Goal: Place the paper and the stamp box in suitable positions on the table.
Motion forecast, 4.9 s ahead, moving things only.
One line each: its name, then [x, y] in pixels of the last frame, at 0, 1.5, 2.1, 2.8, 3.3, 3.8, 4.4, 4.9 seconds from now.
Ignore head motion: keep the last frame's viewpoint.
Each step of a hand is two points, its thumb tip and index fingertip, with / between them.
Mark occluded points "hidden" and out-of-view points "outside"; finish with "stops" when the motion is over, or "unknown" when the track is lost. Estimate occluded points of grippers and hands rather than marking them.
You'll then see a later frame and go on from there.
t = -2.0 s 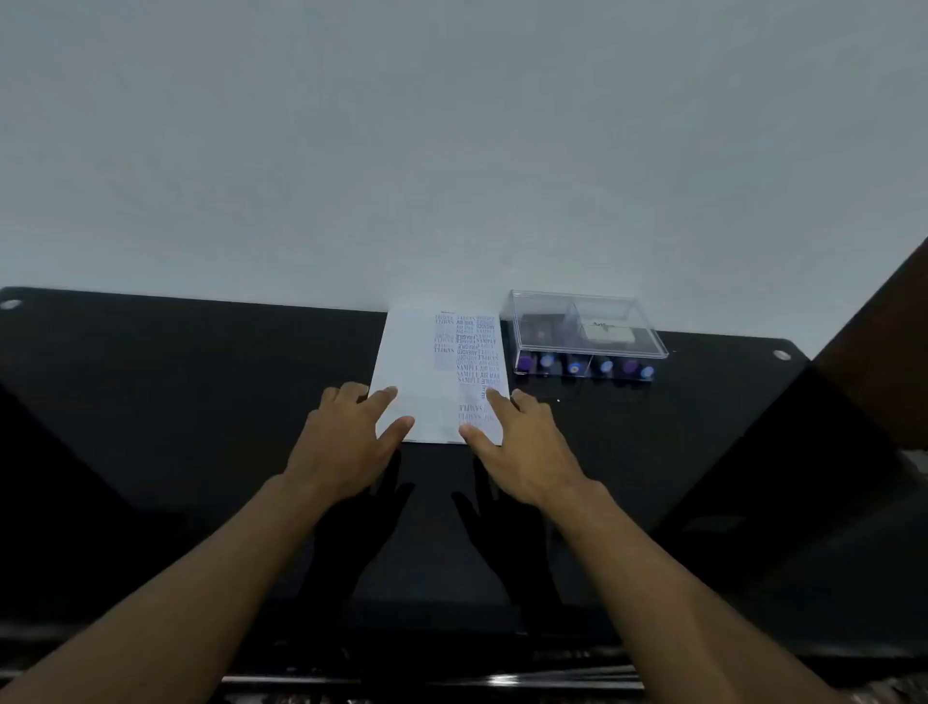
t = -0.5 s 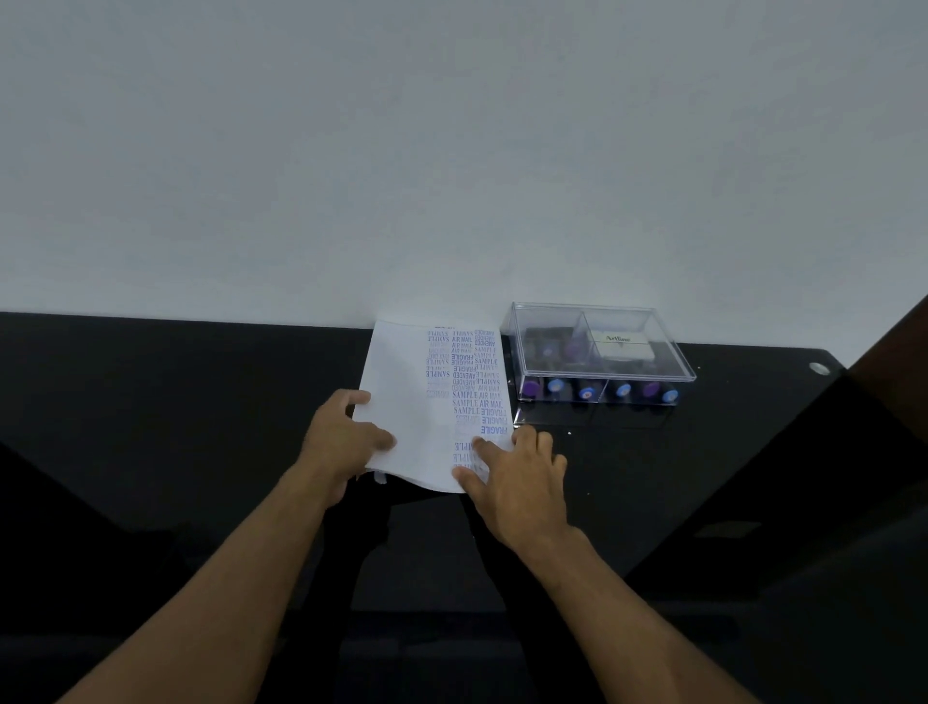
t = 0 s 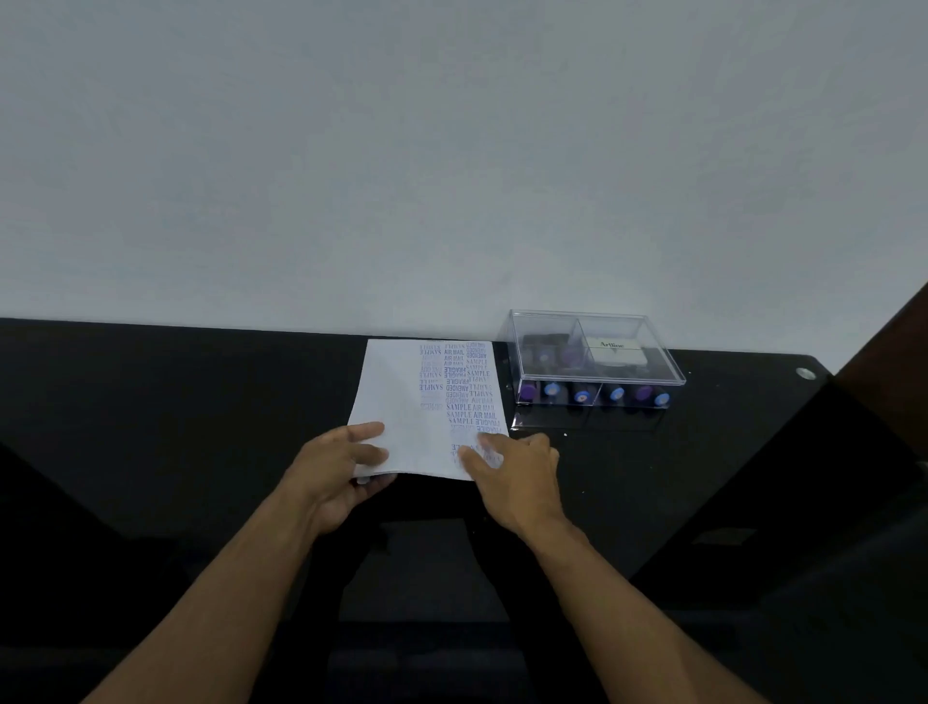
white paper with blue stamp marks: [429, 405] [414, 527] [408, 516] stops
clear plastic stamp box: [592, 372] [592, 372] [592, 372] [592, 372] [584, 365] [612, 432] [627, 533] [616, 544]
clear plastic lid: [593, 345] [593, 345] [593, 345] [593, 345] [588, 345] [621, 408] [644, 517] [634, 533]
Artline ink pad case: [616, 351] [616, 351] [616, 351] [616, 351] [613, 351] [646, 407] [673, 499] [657, 510]
left hand: [389, 459]/[389, 432] [370, 626]/[358, 570] [477, 512]/[445, 458] [561, 343]/[533, 322] [551, 354]/[526, 327] [570, 417]/[540, 384] [586, 535]/[551, 481] [567, 549]/[533, 493]
right hand: [464, 447]/[480, 432] [451, 639]/[471, 573] [526, 511]/[560, 458] [650, 344]/[666, 333] [647, 354]/[652, 342] [694, 419]/[698, 400] [733, 536]/[735, 506] [717, 552]/[721, 517]

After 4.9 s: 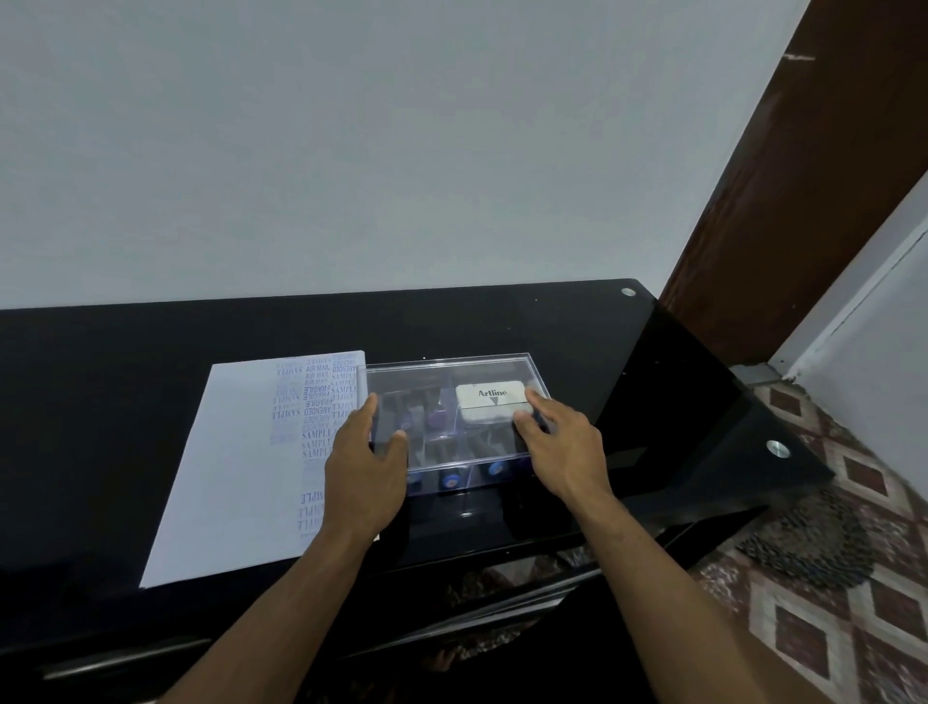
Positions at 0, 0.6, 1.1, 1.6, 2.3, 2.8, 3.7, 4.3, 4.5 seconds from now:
clear plastic lid: [457, 408] [454, 410] [452, 410] [429, 393] [191, 419] [139, 427] [153, 418] [108, 417] [108, 417]
left hand: [399, 426]/[374, 391] [404, 425]/[370, 391] [413, 423]/[373, 391] [373, 412]/[334, 371] [58, 447]/[29, 416] outside [4, 439]/outside [166, 405]/[158, 373] [252, 397]/[252, 364]
right hand: [520, 411]/[529, 389] [518, 411]/[532, 388] [514, 408]/[527, 388] [493, 385]/[498, 375] [192, 404]/[226, 374] [91, 426]/[144, 404] [75, 430]/[139, 384] [218, 384]/[259, 352] [299, 376]/[334, 345]

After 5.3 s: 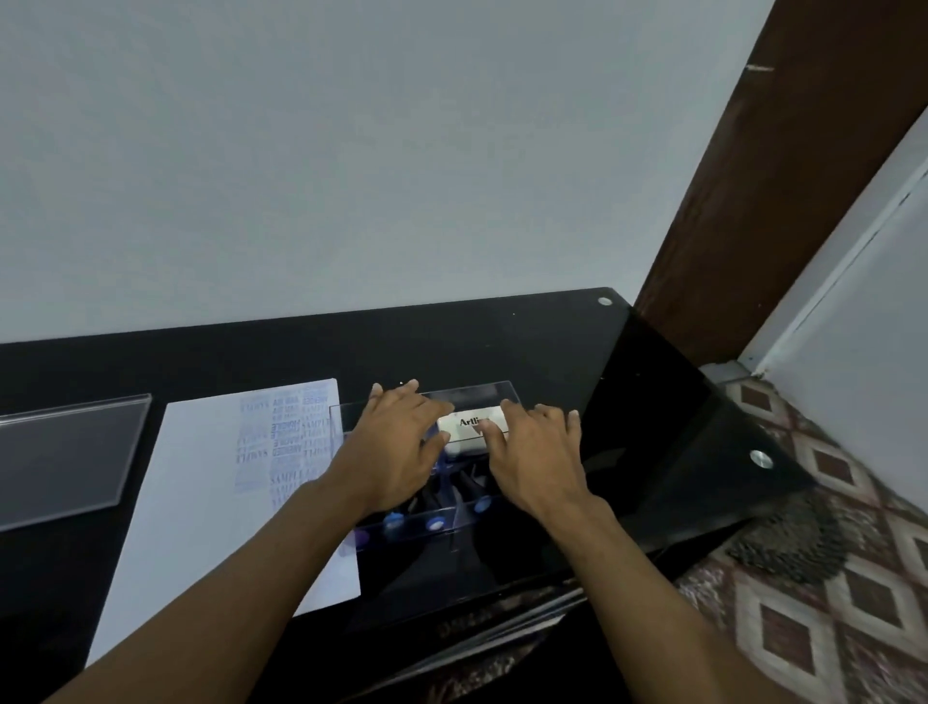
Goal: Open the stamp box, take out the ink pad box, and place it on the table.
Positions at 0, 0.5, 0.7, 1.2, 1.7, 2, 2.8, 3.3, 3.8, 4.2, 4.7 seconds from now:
Artline ink pad case: [474, 428] [470, 427] [469, 427] [466, 416] [473, 409] [469, 396] [152, 489] outside outside outside outside
left hand: [444, 427]/[451, 400] [452, 428]/[457, 421] [451, 429]/[455, 426] [449, 428]/[454, 423] [449, 419]/[444, 394] [450, 421]/[435, 383] [103, 543]/[78, 509] outside outside outside outside
right hand: [488, 418]/[506, 405] [480, 409]/[488, 418] [477, 410]/[490, 425] [492, 417]/[486, 431] [506, 416]/[504, 394] [500, 412]/[506, 388] [182, 512]/[190, 473] outside/[18, 568] outside outside outside

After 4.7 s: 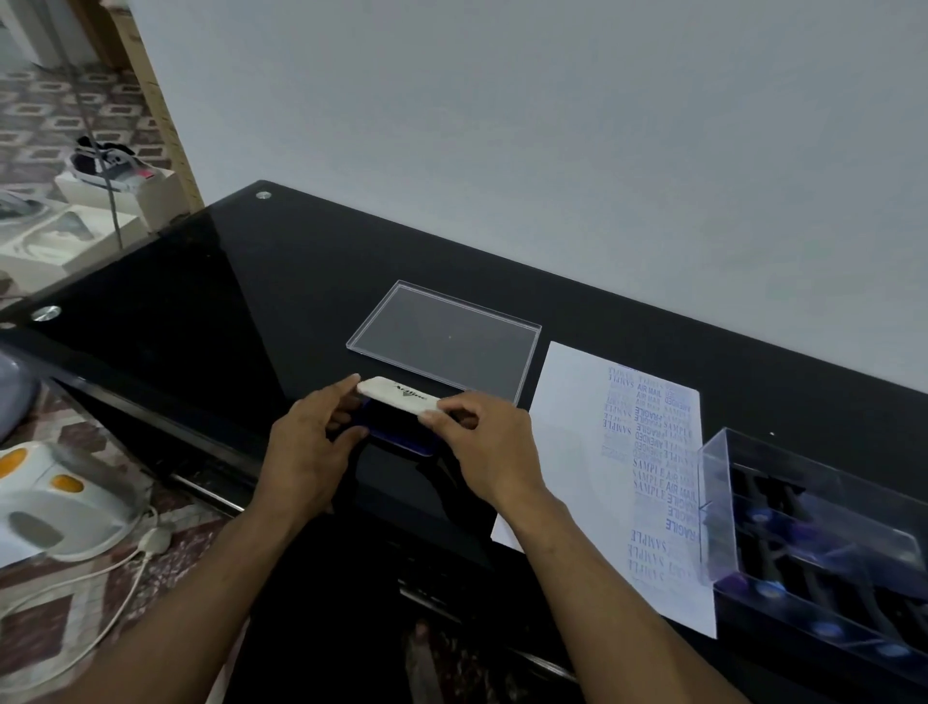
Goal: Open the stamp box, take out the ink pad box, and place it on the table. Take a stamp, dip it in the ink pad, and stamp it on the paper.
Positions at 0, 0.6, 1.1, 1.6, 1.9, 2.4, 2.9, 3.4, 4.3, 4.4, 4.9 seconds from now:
Artline ink pad case: [397, 412] [408, 396] [408, 399] [400, 395] stops
black stamp with purple top: hidden hidden hidden hidden hidden hidden hidden hidden [825, 484] [814, 472] [584, 419]
left hand: [365, 435]/[359, 377] [356, 430]/[354, 390] [354, 430]/[353, 393] [379, 418]/[378, 385] [511, 413]/[507, 375] [706, 470]/[704, 429] [680, 479]/[677, 456] [680, 480]/[678, 457] [691, 485]/[683, 454] [695, 484]/[685, 444] [515, 454]/[504, 409]
right hand: [426, 407]/[435, 404] [460, 356]/[455, 369] [463, 360]/[462, 370] [473, 384]/[474, 392] [582, 404]/[584, 396] [808, 476]/[804, 498] [791, 481]/[790, 520] [791, 484]/[796, 491] [824, 475]/[819, 455] [815, 462]/[810, 441] [588, 424]/[588, 390]

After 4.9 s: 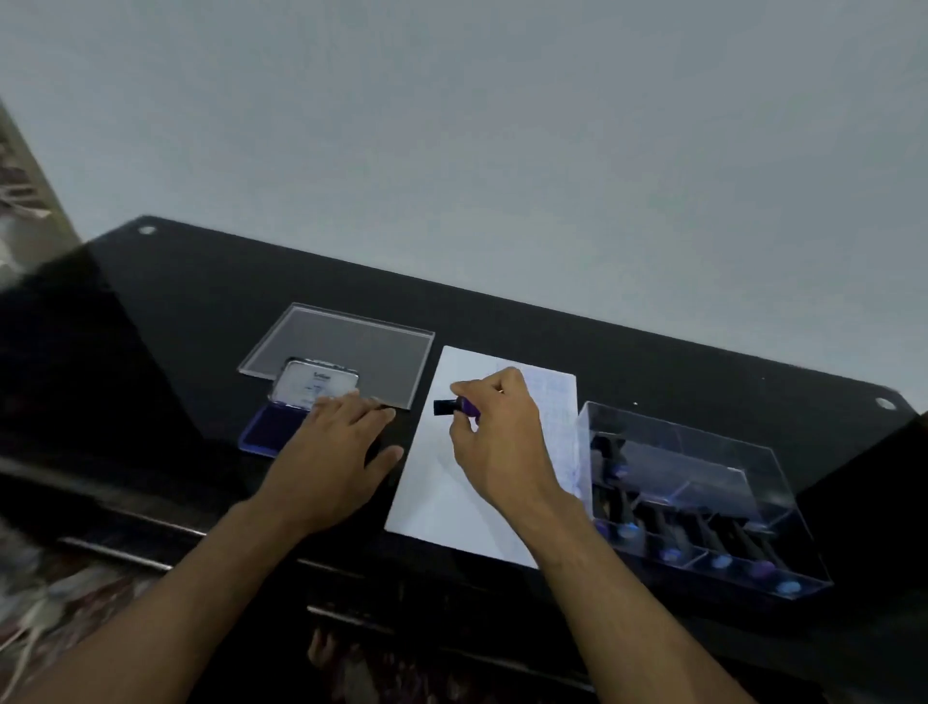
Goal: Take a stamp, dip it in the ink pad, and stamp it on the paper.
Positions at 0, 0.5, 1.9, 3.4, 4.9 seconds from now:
black stamp with purple top: [455, 406] [300, 408] [278, 418] [279, 417] [515, 424]
left hand: [400, 447]/[392, 409] [257, 452]/[241, 414] [240, 450]/[231, 426] [240, 452]/[230, 424] [465, 433]/[462, 396]
right hand: [458, 410]/[457, 380] [301, 402]/[292, 386] [273, 399]/[269, 387] [272, 408]/[269, 389] [520, 418]/[519, 392]

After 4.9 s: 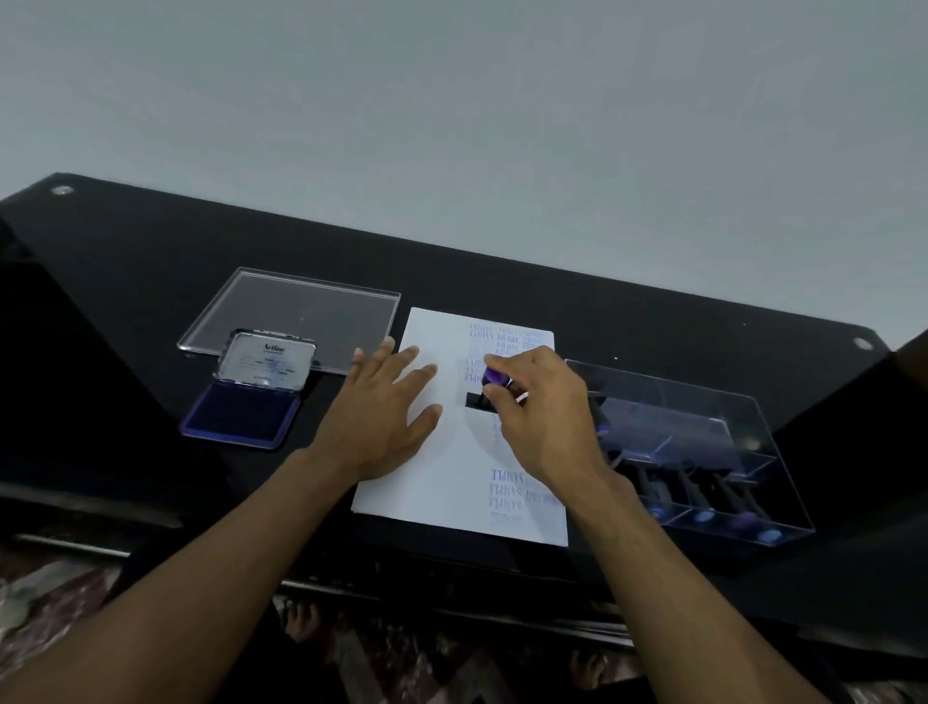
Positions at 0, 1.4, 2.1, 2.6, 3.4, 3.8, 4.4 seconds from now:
black stamp with purple top: [489, 390] [477, 399] [478, 399] [478, 400] [501, 380] [523, 370] [522, 371]
right hand: [494, 383]/[492, 355] [478, 389]/[478, 363] [477, 387]/[476, 364] [477, 387]/[475, 363] [508, 371]/[509, 352] [544, 363]/[549, 345] [545, 363]/[550, 345]

